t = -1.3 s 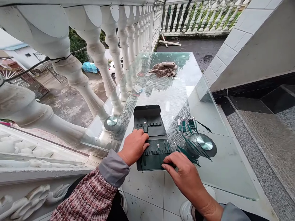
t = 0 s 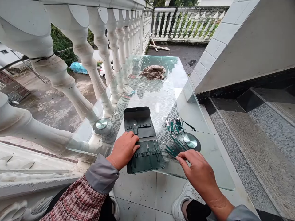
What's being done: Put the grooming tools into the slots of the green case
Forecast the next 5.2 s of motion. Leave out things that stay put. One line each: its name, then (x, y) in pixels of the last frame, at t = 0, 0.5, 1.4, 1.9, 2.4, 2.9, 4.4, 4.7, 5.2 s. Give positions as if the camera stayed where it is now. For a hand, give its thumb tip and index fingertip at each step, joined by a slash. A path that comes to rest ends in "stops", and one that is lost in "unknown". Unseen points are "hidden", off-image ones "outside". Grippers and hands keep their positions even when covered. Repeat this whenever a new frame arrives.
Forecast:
wide green tool with silver blade: hidden (182, 147) (182, 145) (161, 163) (159, 165) (157, 165) (152, 162) (153, 163) (149, 165)
right hand: (178, 157)/(179, 160) (179, 156)/(180, 160) (189, 153)/(189, 156) (169, 171)/(165, 170) (167, 174)/(165, 178) (163, 172)/(161, 175) (165, 174)/(156, 166) (165, 175)/(156, 166) (154, 179)/(147, 174)

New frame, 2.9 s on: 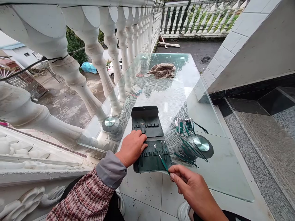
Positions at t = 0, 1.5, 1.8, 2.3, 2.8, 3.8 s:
wide green tool with silver blade: (165, 165) (159, 162) (160, 163) (156, 165) (153, 158) (153, 157)
right hand: (171, 173)/(169, 176) (173, 176)/(164, 166) (173, 176)/(164, 166) (161, 179)/(154, 173) (159, 170)/(153, 172) (186, 157)/(186, 161)

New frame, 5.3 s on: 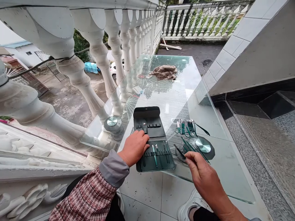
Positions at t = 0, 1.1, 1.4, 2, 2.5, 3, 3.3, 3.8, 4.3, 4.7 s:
green chisel-tipped tool: (181, 153) (170, 163) (170, 163) (169, 165) (166, 160) (164, 156) stops
right hand: (188, 160)/(185, 158) (176, 170)/(172, 167) (176, 168)/(172, 165) (174, 176)/(167, 170) (168, 171)/(166, 161) (167, 169)/(170, 164) (171, 168)/(173, 166) (171, 166)/(172, 166) (210, 151)/(206, 150) (215, 151)/(214, 151)

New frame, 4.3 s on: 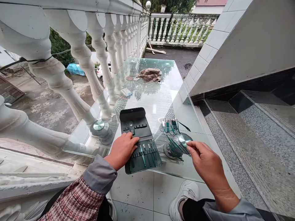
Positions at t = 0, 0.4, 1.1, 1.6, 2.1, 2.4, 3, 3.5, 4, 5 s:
green pointed nail tool: hidden hidden (172, 147) (171, 142) (161, 155) (155, 160) (155, 162) (154, 163) (153, 163) (150, 158)
right hand: (189, 147)/(187, 146) (194, 145)/(193, 146) (175, 144)/(175, 147) (179, 146)/(179, 151) (166, 159)/(164, 161) (162, 167)/(160, 170) (162, 169)/(160, 169) (159, 170)/(157, 168) (157, 170)/(155, 171) (158, 170)/(154, 166)

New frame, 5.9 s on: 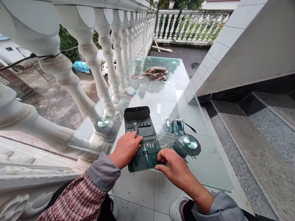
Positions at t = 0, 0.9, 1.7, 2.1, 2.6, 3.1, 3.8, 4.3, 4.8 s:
thin dark green pick: hidden (177, 149) (174, 149) (156, 158) (150, 165) (149, 165) (145, 159) (144, 158) (143, 155)
right hand: (160, 165)/(161, 164) (180, 150)/(180, 153) (181, 152)/(180, 157) (160, 162)/(158, 166) (153, 169)/(151, 173) (152, 174)/(146, 168) (146, 164)/(152, 169) (153, 162)/(147, 159) (148, 166)/(145, 159)

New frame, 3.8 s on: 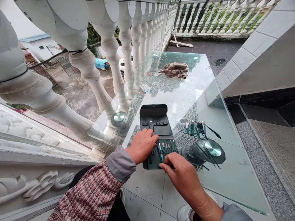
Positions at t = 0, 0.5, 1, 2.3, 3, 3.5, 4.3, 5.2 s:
slim green tool with angled tip: hidden hidden hidden (202, 151) (202, 170) (200, 175) (171, 170) (161, 164)
right hand: (162, 162)/(168, 169) (170, 161)/(163, 157) (164, 165)/(160, 157) (203, 160)/(203, 166) (197, 171)/(201, 173) (199, 180)/(197, 168) (189, 192)/(178, 182) (171, 184)/(161, 177)

